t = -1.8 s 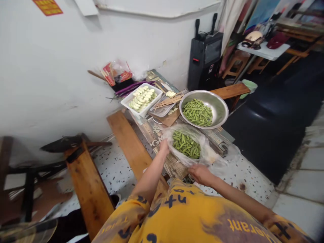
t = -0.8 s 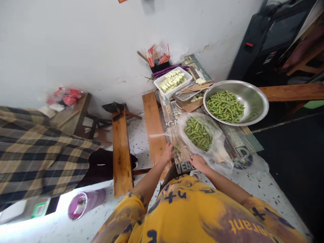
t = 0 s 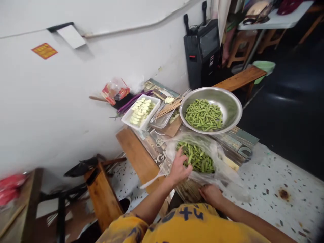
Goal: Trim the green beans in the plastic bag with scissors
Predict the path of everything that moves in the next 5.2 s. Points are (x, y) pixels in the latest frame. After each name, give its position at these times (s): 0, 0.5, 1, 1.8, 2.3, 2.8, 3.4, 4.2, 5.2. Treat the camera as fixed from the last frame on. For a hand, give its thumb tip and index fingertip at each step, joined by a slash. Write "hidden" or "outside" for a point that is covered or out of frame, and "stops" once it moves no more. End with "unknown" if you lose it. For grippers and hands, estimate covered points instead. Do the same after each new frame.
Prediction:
pale green-handled scissors: (160, 142) (160, 142) (160, 142) (152, 155) (189, 175) (190, 175) (188, 168) (189, 172) (186, 176)
green bean pod: (186, 163) (169, 141) (157, 139) (149, 144) (185, 165) (183, 162) (185, 164) (185, 159) (184, 161)
left hand: (187, 166)/(187, 163) (168, 145)/(169, 146) (156, 141)/(158, 142) (147, 146)/(151, 147) (181, 166)/(185, 168) (179, 163)/(184, 164) (183, 166)/(187, 165) (183, 161)/(186, 159) (185, 165)/(187, 161)
right hand: (200, 190)/(203, 192) (199, 188)/(200, 194) (198, 188)/(200, 192) (148, 164)/(148, 157) (189, 181)/(193, 170) (186, 172)/(187, 171) (187, 168)/(192, 160) (182, 171)/(187, 171) (178, 174)/(184, 173)

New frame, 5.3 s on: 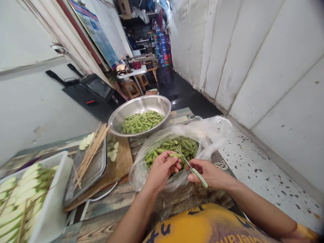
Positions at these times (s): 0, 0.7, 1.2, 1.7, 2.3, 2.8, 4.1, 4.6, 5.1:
pale green-handled scissors: (192, 169) (197, 163) (197, 166) (196, 167) (195, 165) (194, 166) (193, 170) (193, 168) (191, 170)
small handful of green bean pods: hidden hidden hidden (177, 158) (172, 153) (172, 157) (173, 159) (171, 157) (172, 155)
left hand: (180, 156)/(177, 155) (173, 155)/(173, 154) (179, 153)/(179, 155) (180, 155)/(182, 162) (177, 153)/(176, 150) (180, 157)/(176, 156) (180, 160)/(174, 163) (180, 157)/(174, 161) (179, 150)/(175, 155)
right hand: (186, 177)/(188, 173) (190, 168)/(191, 167) (191, 172)/(193, 171) (189, 173)/(190, 170) (190, 170)/(188, 169) (187, 170)/(186, 171) (186, 177)/(187, 175) (186, 173)/(189, 174) (184, 175)/(183, 173)

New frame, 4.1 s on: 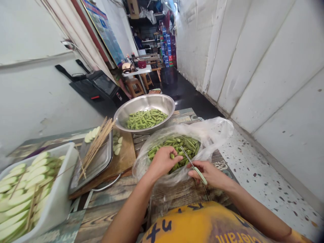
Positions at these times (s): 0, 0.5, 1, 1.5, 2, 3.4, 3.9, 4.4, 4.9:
pale green-handled scissors: (194, 167) (195, 165) (193, 166) (195, 164) (195, 166) (192, 168) (190, 172) (197, 161) (200, 170)
small handful of green bean pods: hidden hidden hidden hidden hidden (173, 152) (171, 155) (161, 152) (179, 156)
left hand: (182, 157)/(176, 159) (182, 154)/(177, 157) (182, 146)/(177, 152) unknown
right hand: (188, 172)/(187, 172) (188, 169)/(190, 171) (186, 170)/(185, 169) (188, 167)/(188, 169) (189, 169)/(189, 171) (184, 172)/(185, 173) (182, 176)/(181, 175) (191, 163)/(189, 164) (193, 175)/(194, 176)

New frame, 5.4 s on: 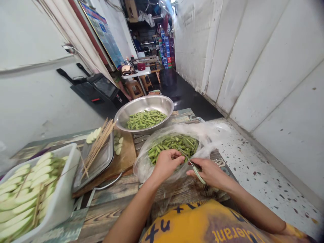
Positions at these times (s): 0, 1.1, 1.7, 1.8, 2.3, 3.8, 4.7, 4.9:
pale green-handled scissors: (194, 169) (196, 162) (194, 167) (194, 169) (193, 169) (195, 166) stops
small handful of green bean pods: (181, 157) (163, 149) (176, 150) (178, 150) (177, 155) (134, 108) hidden hidden
left hand: (184, 158)/(183, 161) (167, 146)/(164, 147) (180, 150)/(182, 151) (181, 151)/(182, 151) (183, 155)/(179, 156) (146, 112)/(141, 106) (183, 151)/(182, 152) (181, 153)/(181, 154)
right hand: (187, 171)/(193, 171) (188, 164)/(189, 167) (187, 171)/(189, 171) (186, 173)/(188, 171) (185, 172)/(193, 176) (188, 171)/(189, 171) stops

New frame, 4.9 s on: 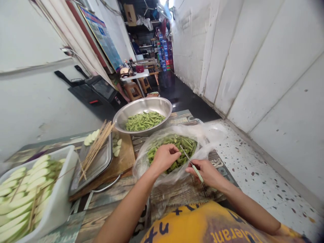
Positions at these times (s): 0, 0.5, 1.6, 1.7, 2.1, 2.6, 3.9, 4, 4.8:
pale green-handled scissors: (193, 166) (192, 166) (199, 158) (200, 158) (198, 161) (194, 165) (193, 164) (193, 164) (200, 160)
small handful of green bean pods: (177, 152) (168, 146) (173, 152) (179, 154) (179, 151) (175, 154) (180, 154) (180, 154) hidden
left hand: (180, 154)/(179, 155) (174, 145)/(172, 143) (178, 154)/(181, 149) (181, 157)/(184, 153) (183, 152)/(185, 152) (180, 152)/(180, 156) (184, 156)/(178, 155) (184, 157)/(178, 156) (185, 155)/(183, 154)
right hand: (186, 169)/(192, 173) (186, 170)/(185, 171) (192, 159)/(192, 163) (193, 159)/(193, 163) (191, 165)/(193, 166) (187, 171)/(188, 165) (186, 167)/(186, 168) (186, 167)/(185, 168) (194, 161)/(194, 164)

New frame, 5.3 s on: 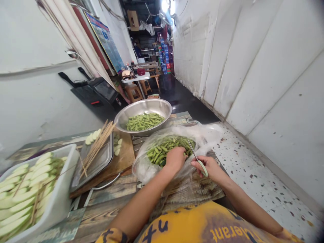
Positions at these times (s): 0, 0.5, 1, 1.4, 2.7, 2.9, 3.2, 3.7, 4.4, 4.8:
pale green-handled scissors: (198, 160) (196, 165) (194, 166) (192, 164) (190, 163) (194, 165) (203, 158) (199, 164) (191, 165) (191, 163)
small handful of green bean pods: hidden (176, 150) (180, 154) hidden (167, 146) (135, 109) hidden hidden hidden hidden
green bean pod: hidden hidden hidden hidden hidden hidden hidden (181, 142) (179, 152) (176, 150)
left hand: (187, 157)/(186, 154) (179, 153)/(179, 152) (178, 154)/(179, 152) (179, 156)/(180, 155) (175, 141)/(171, 144) (146, 112)/(142, 110) (173, 132)/(175, 129) (181, 146)/(182, 145) (183, 154)/(182, 155) (182, 151)/(179, 149)
right hand: (191, 163)/(193, 166) (191, 170)/(193, 171) (186, 169)/(193, 174) (185, 167)/(189, 171) (184, 167)/(188, 173) (187, 169)/(189, 173) (196, 160)/(196, 165) (194, 167)/(194, 170) (183, 168)/(185, 172) (184, 166)/(187, 170)

